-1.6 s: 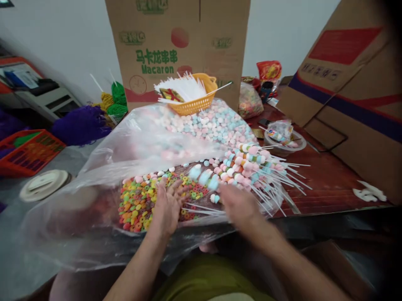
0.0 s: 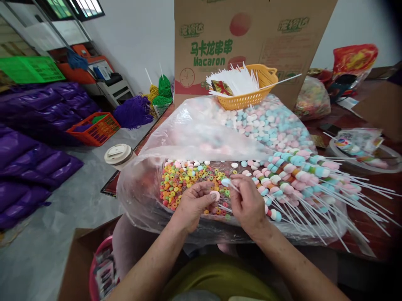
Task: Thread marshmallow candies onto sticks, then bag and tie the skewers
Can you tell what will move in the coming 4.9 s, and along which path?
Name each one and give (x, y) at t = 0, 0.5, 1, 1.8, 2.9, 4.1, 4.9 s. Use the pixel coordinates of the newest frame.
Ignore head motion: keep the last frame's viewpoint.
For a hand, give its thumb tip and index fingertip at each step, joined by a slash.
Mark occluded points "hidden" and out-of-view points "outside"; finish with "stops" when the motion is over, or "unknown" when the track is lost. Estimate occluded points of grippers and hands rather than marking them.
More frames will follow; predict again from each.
white skewer stick: (236, 189) (214, 220) (231, 195) (239, 202) (249, 224) (237, 206) (225, 211)
blue, white and pink marshmallow: (215, 196) (216, 194) (220, 198) (216, 203) (217, 201) (234, 203) (222, 209)
left hand: (218, 194)/(216, 188) (221, 198)/(221, 193) (224, 205)/(217, 187) (216, 203)/(216, 200) (215, 206)/(219, 198) (211, 192)/(213, 195) (208, 193)/(206, 188)
right hand: (230, 191)/(225, 188) (227, 213)/(216, 205) (221, 201)/(219, 200) (240, 176)/(239, 180) (228, 222)/(223, 213) (242, 211)/(242, 219) (229, 218)/(227, 224)

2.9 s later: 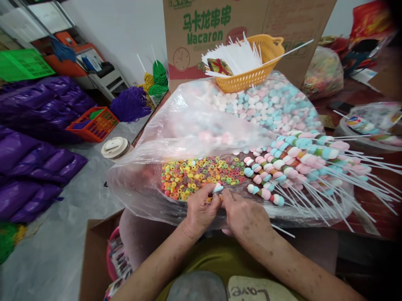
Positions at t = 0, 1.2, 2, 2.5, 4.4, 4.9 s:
white skewer stick: (251, 210) (239, 193) (227, 199) (230, 197) hidden (221, 171)
blue, white and pink marshmallow: (218, 189) (236, 191) (223, 197) (227, 195) hidden (215, 158)
red candy ring: hidden hidden (213, 190) (223, 193) hidden hidden
left hand: (216, 194)/(219, 186) (212, 180)/(214, 183) (209, 182)/(207, 177) (206, 182)/(205, 184) unknown
right hand: (229, 209)/(225, 200) (244, 198)/(244, 205) (231, 205)/(229, 211) (234, 203)/(233, 210) unknown

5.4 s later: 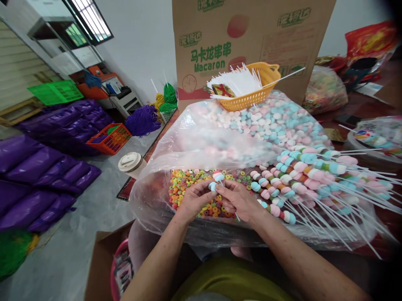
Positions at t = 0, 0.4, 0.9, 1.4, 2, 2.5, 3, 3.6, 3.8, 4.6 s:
white skewer stick: (228, 197) (227, 197) (224, 190) (228, 206) (224, 204) (224, 204) (233, 195) (236, 202) (241, 206) (234, 215)
blue, white and pink marshmallow: (219, 176) (218, 180) (219, 182) (225, 204) (220, 201) (218, 198) (231, 193) (232, 200) (237, 204) (230, 212)
blue and white marshmallow: (213, 186) (213, 190) (208, 189) (206, 189) (210, 191) (210, 191) (224, 187) (225, 194) (229, 198) (222, 206)
left hand: (218, 193)/(219, 182) (219, 196)/(218, 186) (211, 192)/(209, 187) (208, 194)/(208, 187) (209, 197)/(210, 188) (210, 195)/(211, 187) (211, 188)/(211, 186) (208, 185)/(210, 187) (213, 185)/(212, 188) (213, 201)/(215, 201)
right hand: (215, 186)/(218, 190) (213, 190)/(219, 194) (221, 191)/(225, 203) (233, 213)/(232, 219) (230, 216)/(227, 215) (234, 212)/(230, 216) (235, 200)/(236, 208) (239, 206)/(239, 214) (244, 210)/(245, 219) (239, 223)/(236, 226)

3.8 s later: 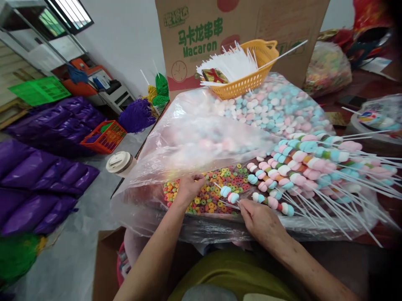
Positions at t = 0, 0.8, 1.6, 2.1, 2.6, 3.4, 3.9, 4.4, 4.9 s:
white skewer stick: (237, 201) (231, 210) (227, 205) (229, 208) (221, 186) (207, 153) (215, 170) (224, 181) (233, 204)
blue, white and pink marshmallow: (234, 198) (226, 207) (224, 203) (225, 205) (219, 183) (205, 152) (212, 166) (221, 173) (229, 201)
blue and white marshmallow: (225, 192) (218, 201) (215, 197) (216, 198) (213, 179) (199, 150) (206, 159) (217, 162) (219, 194)
white marshmallow: hidden hidden hidden hidden hidden hidden (206, 172) (212, 185) (203, 185)
left hand: (208, 180)/(207, 184) (208, 198)/(211, 197) (201, 184)/(200, 187) (209, 190)/(206, 193) (211, 173)/(209, 179) unknown
right hand: (240, 204)/(242, 214) (235, 218)/(233, 221) (231, 210)/(231, 219) (235, 214)/(233, 221) (225, 188)/(226, 197) (206, 158)/(206, 157) (211, 172)/(216, 175) (221, 186)/(227, 187) (237, 209)/(237, 217)

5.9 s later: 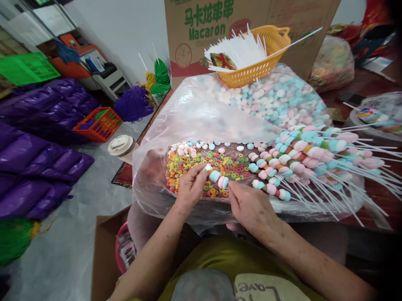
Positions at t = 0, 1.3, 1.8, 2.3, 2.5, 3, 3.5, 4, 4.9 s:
white skewer stick: (227, 186) (212, 194) outside hidden hidden hidden hidden hidden hidden
white skewer stick: hidden (249, 201) (249, 201) (247, 201) (235, 191) (237, 171) (237, 144) (231, 159) (227, 179)
blue, white and pink marshmallow: (223, 182) (206, 191) outside hidden hidden hidden hidden hidden hidden
blue and white marshmallow: (215, 176) (200, 182) (401, 76) hidden hidden hidden hidden hidden hidden
white marshmallow: (208, 167) (195, 175) (394, 57) hidden hidden hidden hidden hidden hidden
pink and white marshmallow: hidden hidden hidden hidden hidden hidden hidden (219, 161) (208, 174)
right hand: (231, 191)/(229, 196) (231, 212)/(219, 205) outside/(376, 138) (273, 196)/(270, 196) (248, 198)/(242, 197) (248, 174)/(244, 175) (237, 148)/(237, 149) (220, 162)/(219, 160) (228, 187)/(229, 198)

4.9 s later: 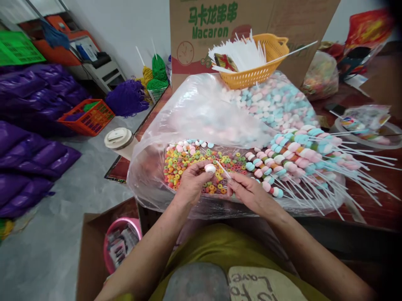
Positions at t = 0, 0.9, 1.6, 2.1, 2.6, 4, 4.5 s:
white skewer stick: (227, 175) (227, 173) (238, 172) (222, 179) (231, 179) (225, 192) (234, 185)
pink and white marshmallow: (210, 169) (218, 163) (234, 169) (218, 176) (228, 175) (222, 188) (231, 181)
yellow candy ring: hidden hidden hidden hidden hidden (213, 179) (226, 178)
left hand: (215, 172)/(210, 164) (218, 168)/(218, 161) (212, 168)/(213, 160) (204, 163)/(202, 165) (203, 168)/(202, 167) (218, 178)/(211, 173) (213, 172)/(213, 172)
right hand: (229, 182)/(230, 193) (233, 181)/(227, 169) (235, 176)/(235, 182) (225, 182)/(225, 189) (234, 182)/(235, 189) (231, 195)/(227, 199) (237, 186)/(234, 190)

